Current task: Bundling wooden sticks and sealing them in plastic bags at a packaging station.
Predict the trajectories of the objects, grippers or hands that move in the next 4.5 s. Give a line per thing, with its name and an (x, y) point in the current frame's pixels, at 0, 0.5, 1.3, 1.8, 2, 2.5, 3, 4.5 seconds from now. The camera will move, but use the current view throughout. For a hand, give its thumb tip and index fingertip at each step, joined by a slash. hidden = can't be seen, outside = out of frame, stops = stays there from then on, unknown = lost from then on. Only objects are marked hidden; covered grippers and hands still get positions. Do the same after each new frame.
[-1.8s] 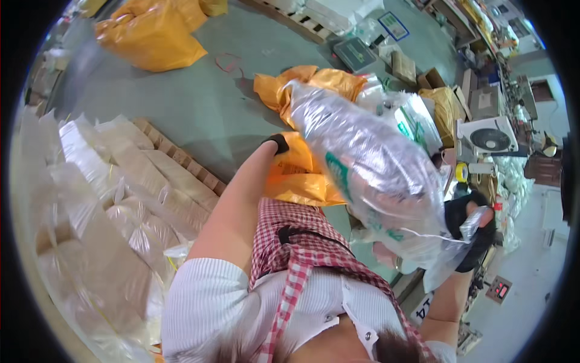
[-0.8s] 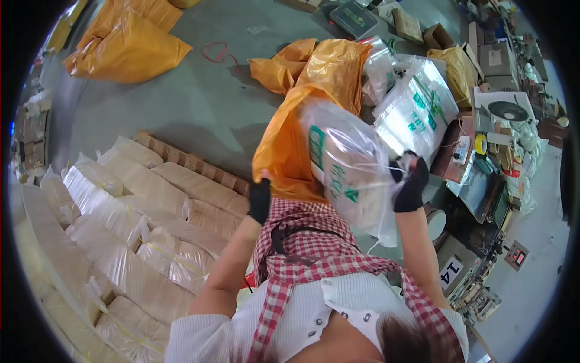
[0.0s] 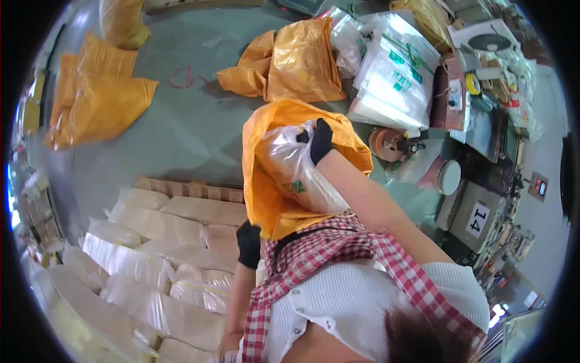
filled clear plastic bag with green print: (299, 168) (315, 156) (324, 150) (305, 150) (305, 148) (323, 164) (323, 164) hidden
orange woven sack: (285, 172) (303, 168) (365, 143) (375, 132) (362, 140) (352, 153) (349, 167) (419, 187)
left hand: (254, 224)/(258, 223) (243, 242)/(244, 240) (327, 180)/(332, 156) (338, 147)/(340, 129) (348, 161)/(349, 143) (301, 177)/(289, 159) (269, 203)/(267, 194) (428, 216)/(431, 205)
right hand: (312, 122)/(306, 128) (359, 125)/(363, 123) (376, 151)/(377, 150) (383, 136)/(393, 130) (362, 119)/(366, 117) (377, 168)/(381, 158) (380, 160)/(374, 164) (411, 240)/(409, 241)

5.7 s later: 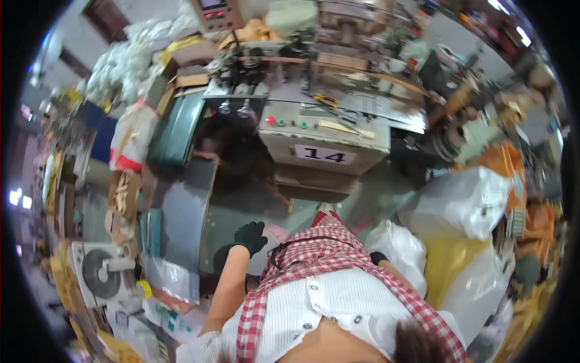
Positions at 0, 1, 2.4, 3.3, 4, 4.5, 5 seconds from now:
left hand: (265, 237)/(260, 222) (273, 148)/(281, 129) (288, 148)/(290, 138) (288, 145)/(283, 137) (293, 136)/(277, 132) (283, 139)/(283, 131) (224, 244)/(221, 241)
right hand: (363, 259)/(362, 253) (295, 67)/(295, 62) (304, 65)/(305, 64) (295, 59)/(297, 60) (299, 161)/(302, 156) (322, 143)/(324, 141) (293, 175)/(292, 172)

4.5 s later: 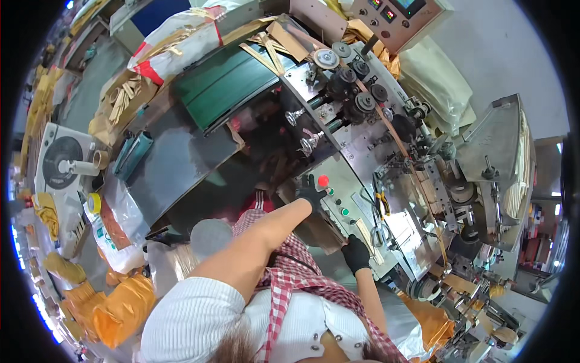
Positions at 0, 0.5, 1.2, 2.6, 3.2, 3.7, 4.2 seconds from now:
pink stool with round grey seat: (210, 238) (210, 238) hidden hidden hidden (251, 250) (255, 255)
paper-wrapped chopstick pair: hidden hidden (257, 59) (234, 71) (219, 92) stops
left hand: (320, 200)/(327, 190) (194, 224)/(193, 216) (175, 161)/(175, 156) (172, 215)/(171, 209) (164, 224)/(163, 218) (171, 199)/(174, 176) (174, 202)/(173, 185)
right hand: (343, 245)/(347, 241) (298, 243)/(300, 235) (254, 176)/(258, 177) (238, 76)/(235, 76) (264, 135)/(265, 135) (251, 245)/(258, 244) (242, 237)/(239, 234)

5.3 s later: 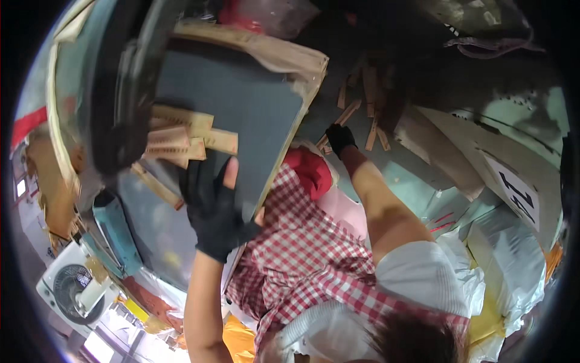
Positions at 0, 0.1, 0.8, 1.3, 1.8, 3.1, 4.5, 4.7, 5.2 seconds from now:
handful of scrap paper chopstick sleeves: (343, 123) (344, 122) (366, 100) (372, 108) (285, 223) (46, 138) (176, 242) (159, 247) (145, 226)
left hand: (257, 206)/(230, 159) (261, 210)/(229, 162) (256, 218)/(220, 167) (261, 206)/(236, 161) (276, 276)/(269, 247) (181, 291)/(179, 279) (155, 290)/(166, 281) (153, 267)/(155, 252) (128, 240)/(124, 224)
right hand: (333, 137)/(330, 133) (335, 131)/(332, 127) (359, 100)/(369, 89) (360, 131)/(364, 124) (295, 289)/(292, 263) (20, 198)/(28, 197) (160, 254)/(164, 248) (183, 301)/(174, 280) unknown

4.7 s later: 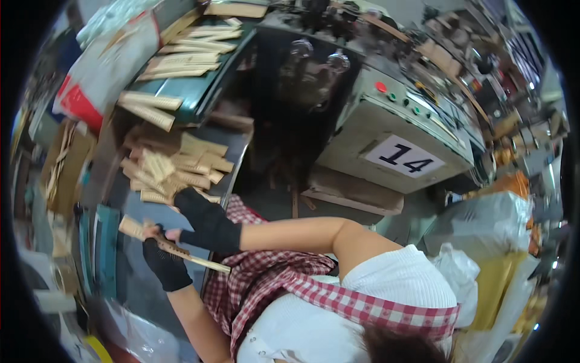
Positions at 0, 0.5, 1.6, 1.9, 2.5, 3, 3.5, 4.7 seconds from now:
handful of scrap paper chopstick sleeves: (150, 236) (127, 251) (229, 191) (150, 198) (118, 253) (112, 249) (113, 244) hidden
long paper sleeve with chopsticks: hidden hidden (339, 103) (212, 204) (151, 242) (142, 239) (311, 118) hidden
left hand: (148, 231)/(153, 221) (109, 252)/(110, 238) (234, 184)/(233, 165) (165, 188)/(170, 201) (123, 237)/(127, 242) (104, 243)/(109, 243) (101, 247)/(105, 236) (169, 252)/(158, 248)
right hand: (173, 239)/(174, 217) (412, 102)/(409, 94) (357, 104)/(346, 106) (218, 183)/(207, 205) (186, 239)/(194, 241) (220, 231)/(223, 230) (360, 134)/(357, 128) (106, 36)/(103, 33)

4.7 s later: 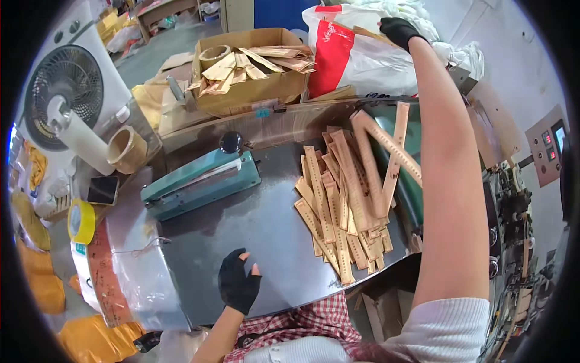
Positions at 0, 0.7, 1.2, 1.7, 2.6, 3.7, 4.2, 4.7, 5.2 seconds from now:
brown paper chopstick sleeve: (372, 35) (394, 42) (368, 41) hidden hidden hidden hidden hidden hidden
bundle of paper-wrapped chopsticks: (344, 204) (344, 204) (344, 204) (344, 204) (327, 204) (239, 286) (245, 257) (228, 254) (243, 319)
left hand: (254, 267)/(248, 255) (251, 266)/(248, 258) (358, 73)/(359, 34) (350, 17)/(338, 0) (317, 187)/(297, 172) (247, 312)/(222, 273) (268, 309)/(211, 236) (263, 300)/(195, 239) (218, 307)/(230, 280)
right hand: (384, 25)/(383, 17) (399, 39)/(406, 32) (384, 39)/(377, 27) (331, 188)/(335, 160) (328, 189)/(349, 178) (244, 309)/(244, 268) (252, 295)/(260, 231) (235, 298)/(239, 228) (213, 304)/(194, 256)

